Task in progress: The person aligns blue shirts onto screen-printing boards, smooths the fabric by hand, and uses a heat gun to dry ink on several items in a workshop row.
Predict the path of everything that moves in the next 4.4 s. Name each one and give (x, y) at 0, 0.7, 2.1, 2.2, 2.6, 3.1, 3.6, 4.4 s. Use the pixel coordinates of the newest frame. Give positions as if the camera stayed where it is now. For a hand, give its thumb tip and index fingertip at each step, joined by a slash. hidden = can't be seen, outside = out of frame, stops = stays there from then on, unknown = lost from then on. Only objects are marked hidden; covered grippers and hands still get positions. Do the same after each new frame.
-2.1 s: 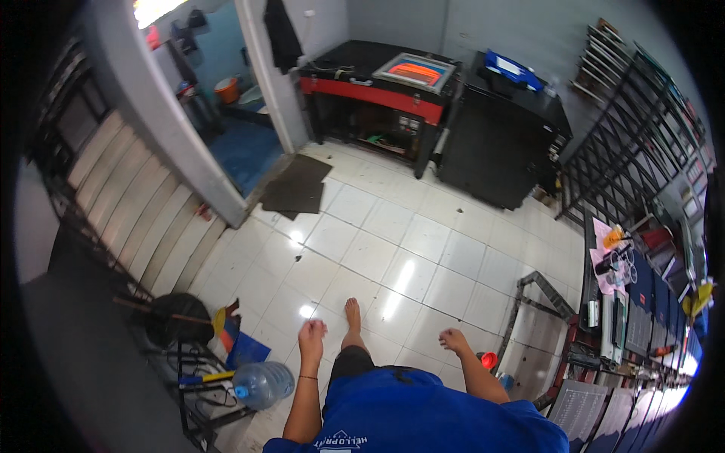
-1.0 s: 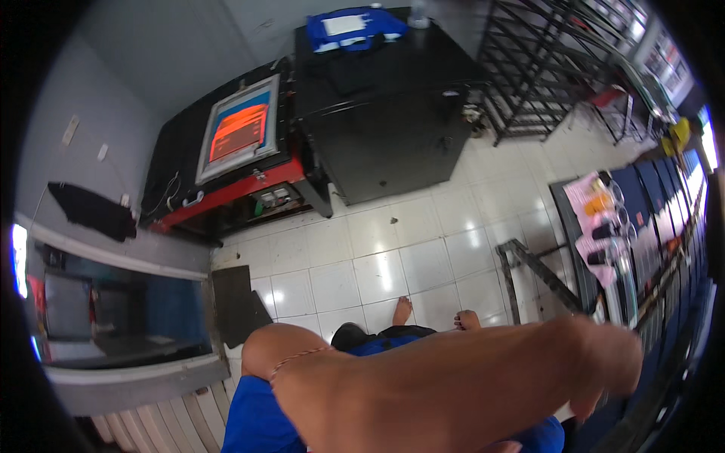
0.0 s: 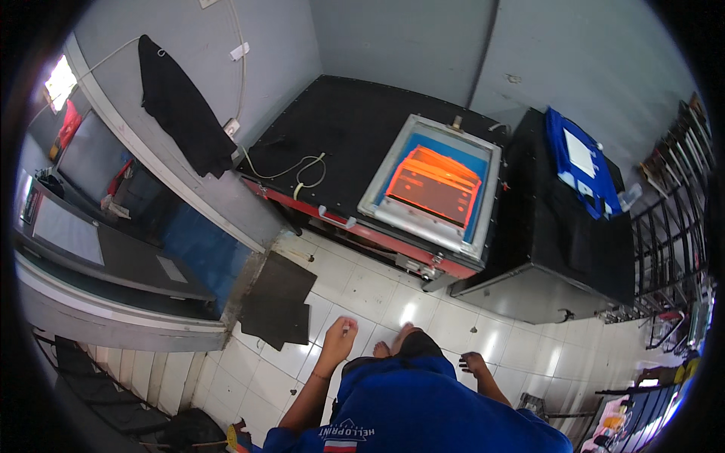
smartphone with yellow wallpaper: (327, 148) (327, 148) (327, 148) (327, 148) (327, 148) (343, 133) (319, 75) (345, 135)
left hand: (358, 327)/(357, 324) (328, 164)/(322, 154) (327, 162)/(324, 161) (327, 162)/(324, 161) (328, 163)/(325, 161) (345, 143)/(337, 128) (318, 96)/(301, 59) (350, 145)/(338, 128)
right hand: (463, 355)/(460, 356) (440, 302)/(437, 304) (370, 320)/(371, 323) (368, 316)/(371, 318) (368, 320)/(367, 324) (364, 307)/(364, 311) (363, 269)/(367, 276) (362, 285)/(364, 291)

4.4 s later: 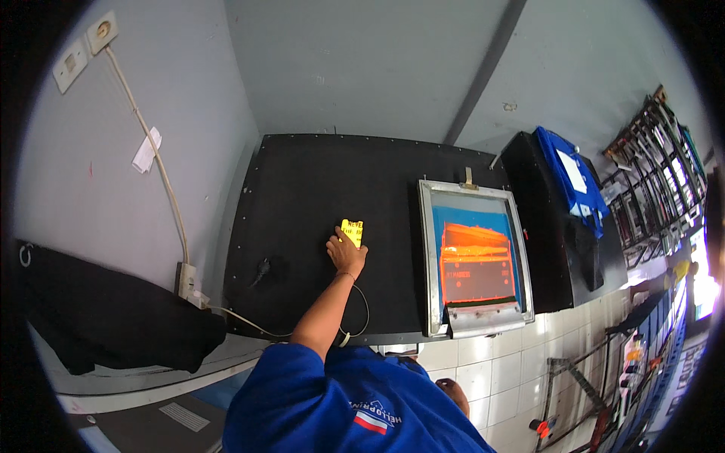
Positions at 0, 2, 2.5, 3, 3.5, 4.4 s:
white charger with cable: (199, 300) (201, 298) (200, 300) (245, 267) (301, 185) (306, 213)
left hand: (363, 247)/(337, 226) (193, 301)/(204, 296) (187, 301)/(200, 294) (236, 264)/(240, 261) (302, 184)/(301, 190) (359, 255)/(346, 245)
right hand: (437, 383)/(437, 383) (446, 345)/(443, 347) (453, 376)/(449, 378) (441, 380)/(437, 381) (435, 391)/(431, 392) (435, 414)/(437, 410)

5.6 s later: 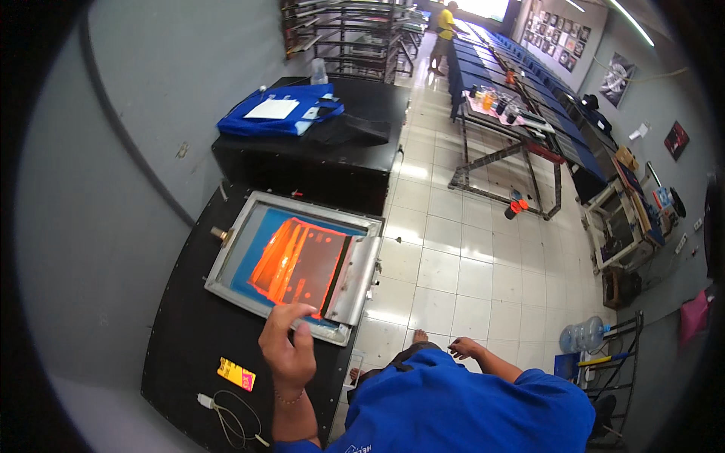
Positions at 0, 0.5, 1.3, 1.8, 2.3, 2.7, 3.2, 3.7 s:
left hand: (302, 323)/(306, 311) (601, 227)/(610, 217) (481, 193)/(482, 193) (450, 129)/(450, 129) (406, 97)/(404, 96) (409, 98)/(407, 98) (431, 136)/(427, 138) (488, 325)/(483, 327)
right hand: (449, 346)/(450, 349) (479, 350)/(478, 353) (494, 273)/(494, 282) (476, 197)/(477, 204) (461, 162)/(462, 166) (461, 171)/(459, 175) (435, 175)/(431, 177) (406, 282)/(399, 295)

